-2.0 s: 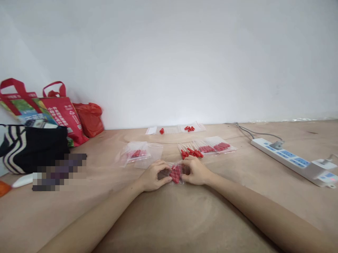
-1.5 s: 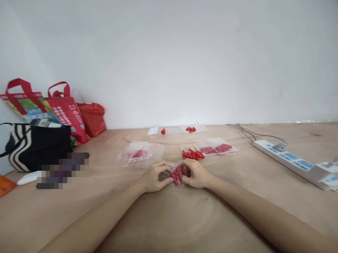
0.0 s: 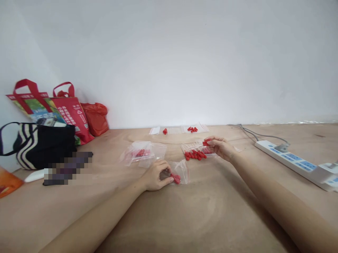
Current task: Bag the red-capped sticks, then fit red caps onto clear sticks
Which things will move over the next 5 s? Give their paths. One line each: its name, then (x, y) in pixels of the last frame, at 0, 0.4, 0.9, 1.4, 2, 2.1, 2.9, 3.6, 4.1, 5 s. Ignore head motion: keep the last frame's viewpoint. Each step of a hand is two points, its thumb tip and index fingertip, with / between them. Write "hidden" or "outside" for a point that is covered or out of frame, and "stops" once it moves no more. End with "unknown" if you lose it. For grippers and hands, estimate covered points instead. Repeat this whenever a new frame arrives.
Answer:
clear zip bag: (176, 173) (177, 175) (177, 175) (178, 175) (177, 174) (177, 174) (178, 173) (179, 175) (178, 180) (140, 166)
bunch of red-capped sticks: (206, 143) (181, 149) (168, 154) stops
bunch of red-capped sticks: (176, 179) (176, 179) (176, 179) (176, 179) (182, 174) (185, 172) (203, 140) (180, 151) (182, 153) (183, 153)
left hand: (172, 179)/(171, 175) (171, 183)/(174, 175) (172, 183)/(174, 175) (172, 183)/(176, 172) (173, 176)/(175, 168) (172, 177)/(176, 166) (172, 183)/(181, 172) (185, 179)/(192, 171) (174, 171)/(172, 170) unknown
right hand: (206, 144)/(204, 143) (180, 151)/(177, 151) (180, 156)/(178, 152) (187, 177)/(186, 176) (182, 180)/(183, 177) (186, 177)/(186, 174) (203, 140)/(203, 139) (180, 152)/(178, 151) (187, 153)/(184, 152) (186, 153)/(183, 152)

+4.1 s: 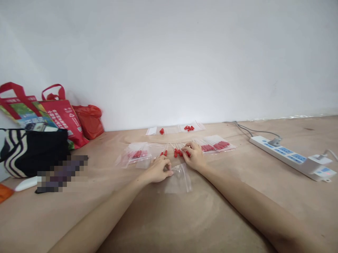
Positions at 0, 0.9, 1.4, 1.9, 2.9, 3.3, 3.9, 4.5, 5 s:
clear zip bag: (176, 180) (137, 168) (114, 161) stops
clear zip bag: (138, 153) (138, 153) (148, 151) (163, 149) (177, 175) (177, 177) (174, 179) (174, 183) (174, 183)
right hand: (184, 152)/(181, 151) (183, 152)/(181, 152) (184, 152)/(181, 151) (178, 158)/(176, 157) (187, 171)/(186, 163) (186, 174)/(186, 162) (188, 172)/(188, 175) (185, 178)/(190, 181) (187, 178)/(190, 180)

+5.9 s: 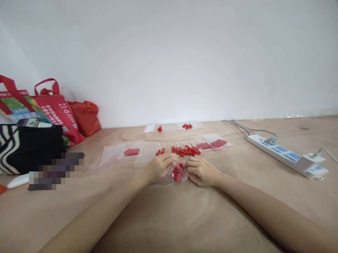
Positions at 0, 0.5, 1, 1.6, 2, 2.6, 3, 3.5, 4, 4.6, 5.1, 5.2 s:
bunch of red-capped sticks: (179, 169) (179, 169) (179, 169) (179, 169) (180, 172) (179, 172) (182, 172) (191, 171) (198, 166) (204, 161) (202, 139) (190, 140)
left hand: (175, 166)/(179, 164) (169, 179)/(173, 165) (171, 178)/(174, 167) (171, 178)/(174, 169) (170, 178)/(173, 168) (170, 178)/(173, 168) (171, 177)/(173, 169) (170, 178)/(173, 169) (171, 177)/(173, 168) (175, 150)/(176, 149) (164, 154)/(163, 145) (166, 155)/(166, 146)
right hand: (188, 176)/(189, 177) (185, 173)/(182, 168) (183, 178)/(182, 167) (185, 178)/(181, 170) (187, 176)/(184, 171) (182, 174)/(182, 172) (184, 178)/(181, 176) (190, 176)/(186, 173) (198, 173)/(196, 168) (202, 167)/(201, 164) (198, 143)/(197, 143) (188, 143)/(187, 143)

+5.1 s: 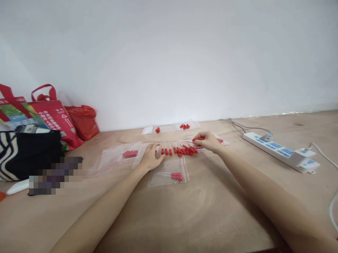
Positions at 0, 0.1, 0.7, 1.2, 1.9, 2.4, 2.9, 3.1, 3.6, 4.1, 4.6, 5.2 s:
bunch of red-capped sticks: (198, 139) (187, 140) (165, 151) (162, 156) (161, 153) (161, 153) (161, 153) (161, 153) (161, 153) (161, 153) (161, 153) hidden
bunch of red-capped sticks: (176, 176) (176, 176) (176, 176) (176, 176) (176, 176) (176, 172) (184, 170) (190, 167) (197, 163) (201, 138) (173, 151) (174, 151)
left hand: (162, 155)/(161, 146) (164, 156)/(164, 147) (164, 157)/(162, 147) (166, 165)/(164, 150) (168, 178)/(172, 167) (170, 175)/(171, 166) (172, 183)/(175, 166) (172, 183)/(175, 166) unknown
right hand: (195, 143)/(194, 143) (186, 143)/(185, 143) (165, 156)/(167, 148) (188, 165)/(188, 165) (181, 179)/(179, 173) (180, 176)/(175, 174) (184, 176)/(186, 173) (188, 174)/(189, 170) (198, 169)/(197, 163) (200, 139)/(199, 136) (173, 151)/(169, 150) (194, 156)/(192, 155)

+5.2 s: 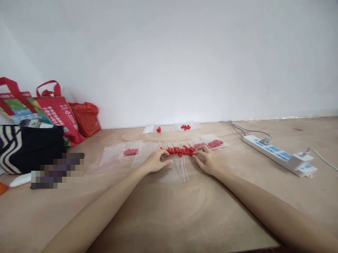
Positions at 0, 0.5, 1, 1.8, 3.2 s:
clear zip bag: (172, 171) (156, 175) (112, 160) hidden hidden
clear zip bag: (132, 150) (132, 150) (132, 150) (132, 150) (163, 175)
empty clear zip bag: (145, 153) (145, 153) (145, 153) (111, 169) (107, 169)
left hand: (172, 161)/(169, 158) (159, 163)/(155, 166) (112, 154)/(107, 150) (97, 165)/(86, 170) (178, 170)/(178, 166)
right hand: (195, 156)/(192, 154) (182, 175)/(176, 168) (185, 166)/(183, 165) (184, 168)/(183, 165) (180, 174)/(180, 170)

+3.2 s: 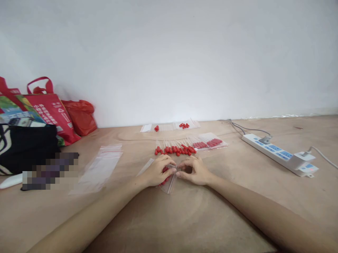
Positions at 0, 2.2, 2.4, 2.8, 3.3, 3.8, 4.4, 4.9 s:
clear zip bag: (160, 176) (163, 179) (164, 179) (164, 179) (164, 178) (164, 178) (164, 178) (169, 176)
left hand: (175, 170)/(176, 167) (174, 167)/(175, 171) (174, 167)/(177, 170) (172, 166)/(178, 171) (172, 166)/(175, 171) (172, 166)/(176, 171) (171, 168)/(171, 172) (163, 183)/(166, 166)
right hand: (177, 175)/(178, 170) (178, 173)/(181, 180) (179, 174)/(180, 179) (180, 173)/(182, 180) (184, 171)/(181, 170) (179, 171)/(180, 173) (180, 175)/(182, 178) (183, 172)/(177, 174)

